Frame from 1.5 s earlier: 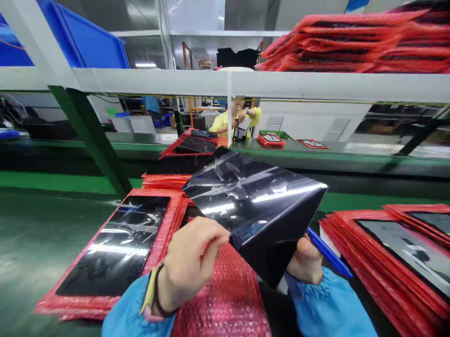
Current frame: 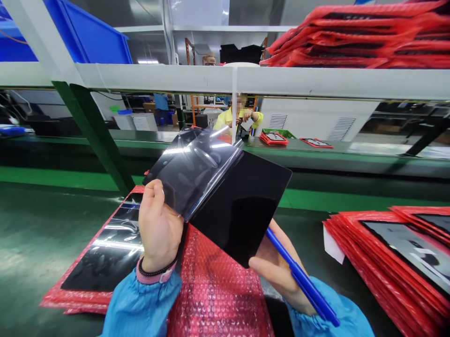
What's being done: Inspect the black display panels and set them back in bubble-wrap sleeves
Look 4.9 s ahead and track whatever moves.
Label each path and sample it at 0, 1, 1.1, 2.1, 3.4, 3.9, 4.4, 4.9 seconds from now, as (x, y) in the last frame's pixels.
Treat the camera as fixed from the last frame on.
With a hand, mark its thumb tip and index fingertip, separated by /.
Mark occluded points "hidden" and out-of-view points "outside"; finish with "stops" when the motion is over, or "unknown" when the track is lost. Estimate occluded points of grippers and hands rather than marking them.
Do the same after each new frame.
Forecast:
black display panel: (221, 192) (212, 220) (215, 225) (218, 235) (264, 264) (274, 263) (267, 262) (264, 264)
blue pen: (302, 277) (338, 274) (335, 272) (272, 270) (361, 258) (342, 241) (337, 234) (338, 232)
left hand: (164, 181)/(164, 185) (164, 176)/(163, 181) (169, 179)/(167, 184) (174, 207)/(185, 207) (225, 251)/(183, 205) unknown
right hand: (252, 258)/(248, 205) (266, 240)/(254, 243) (266, 238)/(254, 236) (244, 254)/(276, 216) (308, 223)/(335, 226) (309, 219)/(327, 210) (294, 206)/(306, 200) (301, 208)/(315, 199)

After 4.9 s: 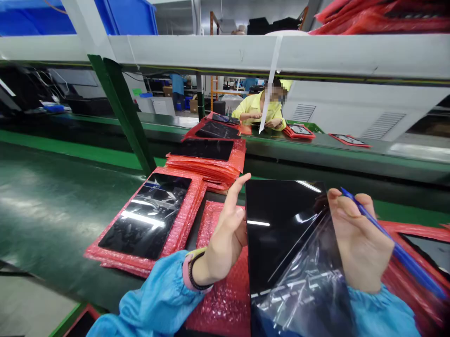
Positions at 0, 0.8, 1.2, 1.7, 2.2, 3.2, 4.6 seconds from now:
black display panel: (294, 262) (291, 262) (291, 258) (282, 265) (226, 263) (224, 268) (147, 214)
black display panel: (430, 256) (430, 256) (430, 256) (430, 256) (430, 256) (430, 256) (236, 272)
blue pen: (390, 243) (373, 235) (373, 233) (354, 234) (302, 231) (279, 300) (304, 298)
red bubble-wrap sleeve: (221, 281) (221, 281) (221, 281) (221, 281) (221, 281) (232, 278) (152, 221)
red bubble-wrap sleeve: (422, 259) (422, 259) (422, 259) (422, 259) (422, 259) (422, 259) (237, 280)
left hand: (243, 202)/(248, 176) (241, 189)/(245, 170) (242, 195)/(246, 172) (260, 215)/(240, 177) (213, 213)/(214, 203) (205, 262)/(203, 252) (137, 198)/(135, 185)
right hand: (341, 210)/(362, 202) (323, 202)/(338, 197) (320, 203)/(339, 193) (308, 202)/(328, 194) (281, 220)/(276, 219) (264, 279)/(254, 274) (289, 272)/(263, 256)

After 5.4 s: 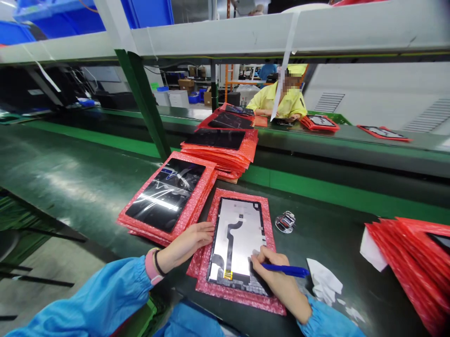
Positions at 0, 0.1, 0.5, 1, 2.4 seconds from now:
black display panel: (238, 243) (236, 244) (237, 245) (242, 229) (269, 192)
blue pen: (283, 270) (283, 268) (291, 265) (345, 278) (398, 254)
left hand: (214, 239)/(217, 226) (213, 236)/(216, 225) (233, 230)/(232, 222) (230, 219)/(232, 195) (243, 184)/(245, 159)
right hand: (252, 256)/(264, 269) (252, 255)/(265, 268) (256, 248)/(263, 259) (313, 236)/(298, 228) (312, 205)/(311, 225)

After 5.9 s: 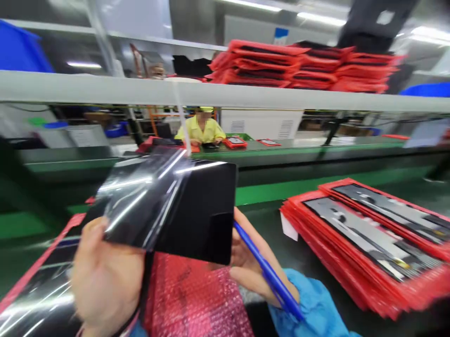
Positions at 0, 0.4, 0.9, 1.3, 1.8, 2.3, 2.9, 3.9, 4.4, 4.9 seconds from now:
black display panel: (172, 206) (169, 210) (172, 219) (172, 216) (172, 235) (166, 243) (181, 266) (197, 268) (218, 271) (218, 266)
blue pen: (267, 270) (260, 277) (267, 267) (264, 264) (284, 271) (299, 271) (269, 278) (281, 266) (292, 251) (273, 231)
left hand: (100, 219)/(111, 214) (90, 226)/(96, 225) (93, 223)/(98, 223) (97, 223)/(101, 224) (97, 220)/(101, 222) (94, 223)/(96, 229) (120, 241)/(144, 241) (154, 263)/(175, 267) unknown
right hand: (228, 277)/(227, 203) (219, 277)/(216, 215) (221, 260)/(211, 222) (220, 255)/(209, 218) (233, 242)/(220, 227) (239, 243)/(236, 264) (213, 279)/(216, 266) (245, 251)/(262, 251) (259, 232)/(278, 234) (246, 219)/(260, 212)

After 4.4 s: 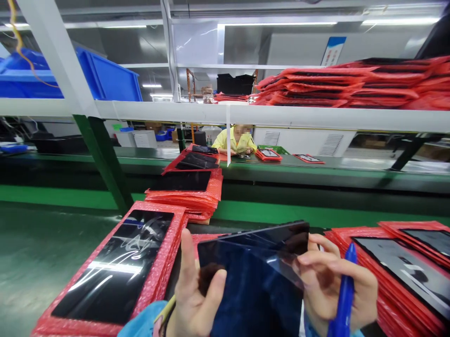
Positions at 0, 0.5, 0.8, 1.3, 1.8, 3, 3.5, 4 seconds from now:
black display panel: (257, 286) (254, 280) (251, 283) (252, 280) (253, 284) (250, 291) (241, 309) (213, 309)
blue pen: (346, 292) (318, 263) (318, 262) (329, 258) (339, 266) (332, 268) (309, 265) (280, 281)
right hand: (302, 259)/(328, 267) (285, 241)/(303, 238) (283, 238)/(300, 235) (292, 232)/(305, 230) (293, 234)/(303, 231) (294, 252)/(319, 243) (280, 238)/(285, 227) (277, 268)/(260, 255)

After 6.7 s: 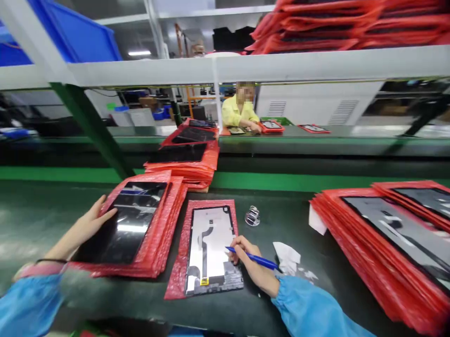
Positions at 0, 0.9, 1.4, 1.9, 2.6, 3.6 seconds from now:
black display panel: (212, 249) (205, 245) (213, 248) (221, 216) (221, 192) (226, 182)
blue pen: (253, 257) (247, 256) (261, 248) (319, 231) (311, 210) hidden
right hand: (234, 243)/(231, 248) (226, 252)/(236, 260) (237, 233)/(238, 245) (274, 205)/(263, 200) (257, 191)/(260, 200) unknown

